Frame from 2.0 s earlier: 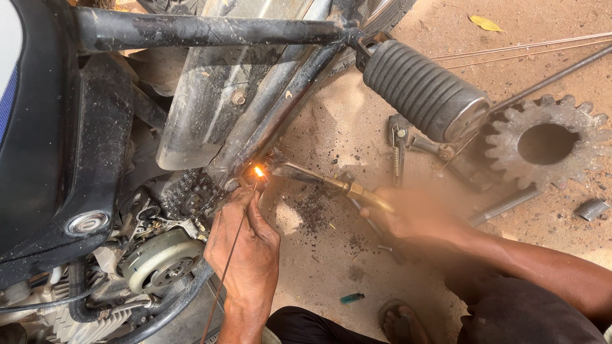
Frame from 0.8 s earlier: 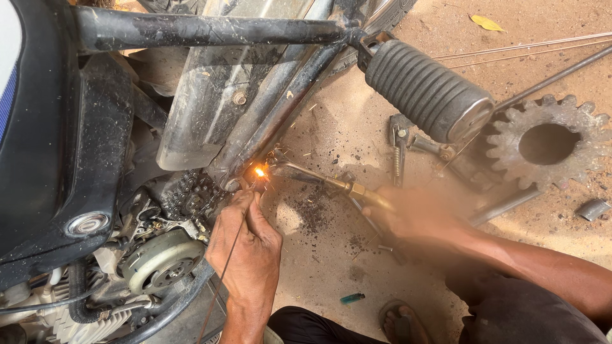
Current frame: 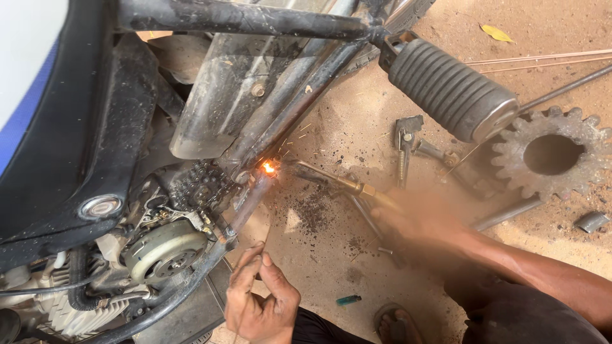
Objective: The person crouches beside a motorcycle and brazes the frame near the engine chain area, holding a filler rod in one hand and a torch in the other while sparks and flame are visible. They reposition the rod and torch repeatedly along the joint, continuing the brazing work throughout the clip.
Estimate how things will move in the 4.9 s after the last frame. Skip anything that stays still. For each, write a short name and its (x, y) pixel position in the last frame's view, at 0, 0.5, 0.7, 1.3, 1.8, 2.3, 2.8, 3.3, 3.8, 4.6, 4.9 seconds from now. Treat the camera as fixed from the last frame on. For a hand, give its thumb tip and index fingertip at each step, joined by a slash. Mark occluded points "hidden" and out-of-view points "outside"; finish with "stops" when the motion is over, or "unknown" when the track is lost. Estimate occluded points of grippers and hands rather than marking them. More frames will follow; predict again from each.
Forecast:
thin copper-coloured filler rod: (251, 287) (280, 291) (277, 290) (208, 309) (244, 332) (219, 342) (238, 324) (245, 316) (245, 313) (249, 306) (250, 304)
brass gas welding torch: (367, 190) (369, 190) (385, 191) (395, 149) (367, 152) (367, 176) (306, 220) (314, 210) (320, 205) (325, 205) (325, 203)
left hand: (263, 254)/(254, 259) (291, 268)/(286, 268) (290, 271)/(280, 274) (216, 285)/(207, 292) (250, 279)/(233, 288) (220, 309)/(218, 310) (229, 300)/(231, 302) (233, 290)/(235, 291) (235, 292)/(238, 291) (244, 286)/(246, 287) (245, 286)/(247, 285)
right hand: (375, 211)/(386, 226) (374, 215)/(370, 192) (393, 217)/(381, 189) (481, 170)/(478, 143) (416, 192)/(386, 152) (399, 207)/(390, 171) (333, 233)/(295, 230) (327, 229)/(326, 211) (340, 237)/(332, 202) (363, 236)/(338, 211) (359, 236)/(341, 205)

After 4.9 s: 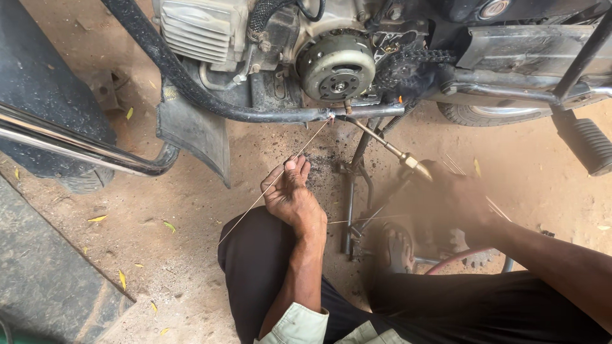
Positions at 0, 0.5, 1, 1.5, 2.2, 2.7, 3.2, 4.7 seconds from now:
right hand: (418, 195)/(414, 171) (414, 191)/(417, 170) (419, 203)/(403, 171) (414, 176)/(408, 175) (414, 176)/(408, 179) (414, 176)/(407, 174) (413, 176)/(411, 181) (422, 194)/(405, 169)

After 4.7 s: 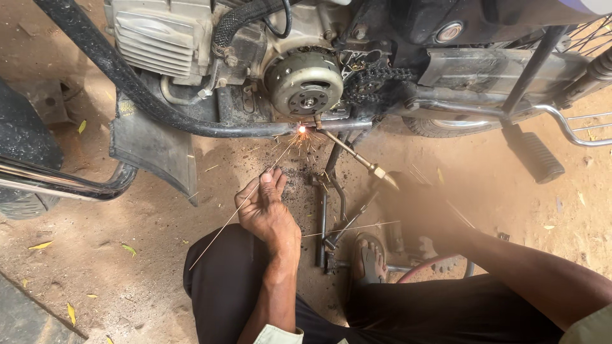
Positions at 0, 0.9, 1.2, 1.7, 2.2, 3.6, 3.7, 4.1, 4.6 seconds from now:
left hand: (266, 176)/(263, 179) (271, 174)/(265, 176) (272, 174)/(265, 176) (273, 174)/(268, 176) (273, 174)/(267, 177) (274, 174)/(269, 177) stops
right hand: (389, 205)/(373, 181) (378, 185)/(380, 183) (378, 184)/(376, 184) (383, 189)/(372, 185) (382, 188)/(377, 185) (387, 201)/(398, 193) stops

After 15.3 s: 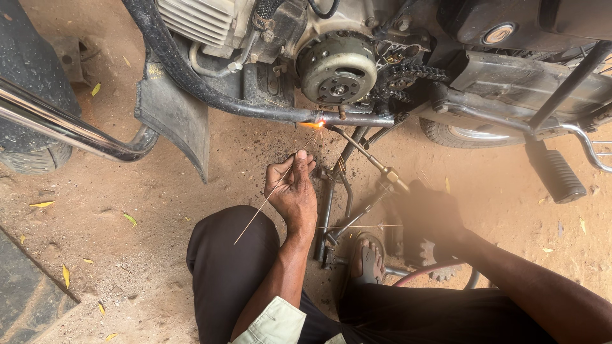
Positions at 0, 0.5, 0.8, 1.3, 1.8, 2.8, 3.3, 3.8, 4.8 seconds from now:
thin copper-coloured filler rod: (274, 188) (271, 192) (256, 189) (238, 183) (259, 98) (257, 123) stops
left hand: (303, 152)/(298, 155) (298, 156)/(292, 159) (295, 157)/(281, 158) (276, 160)/(266, 161) (295, 107)/(286, 101) (287, 121)/(280, 113) stops
right hand: (393, 201)/(403, 198) (394, 201)/(406, 197) (395, 202)/(406, 197) (395, 201)/(406, 198) (404, 197)/(394, 183) (402, 192)/(400, 177) stops

